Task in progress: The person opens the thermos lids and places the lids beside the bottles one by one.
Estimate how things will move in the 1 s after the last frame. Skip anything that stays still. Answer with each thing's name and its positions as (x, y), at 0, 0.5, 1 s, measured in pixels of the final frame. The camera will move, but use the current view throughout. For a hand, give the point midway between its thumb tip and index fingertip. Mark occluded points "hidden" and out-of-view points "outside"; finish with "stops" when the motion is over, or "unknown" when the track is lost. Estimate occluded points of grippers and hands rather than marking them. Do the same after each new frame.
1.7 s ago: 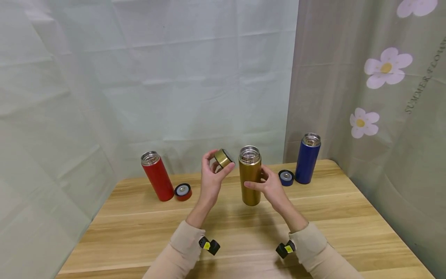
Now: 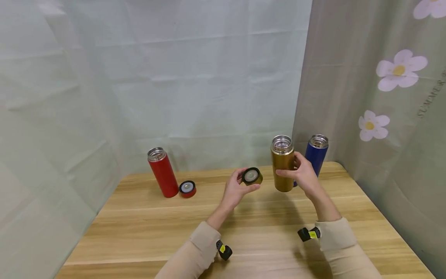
gold thermos bottle: (283, 164) (300, 165) (318, 167)
gold thermos lid: (252, 177) (267, 183) (282, 189)
left hand: (246, 177) (261, 182) (277, 190)
right hand: (274, 162) (293, 161) (312, 163)

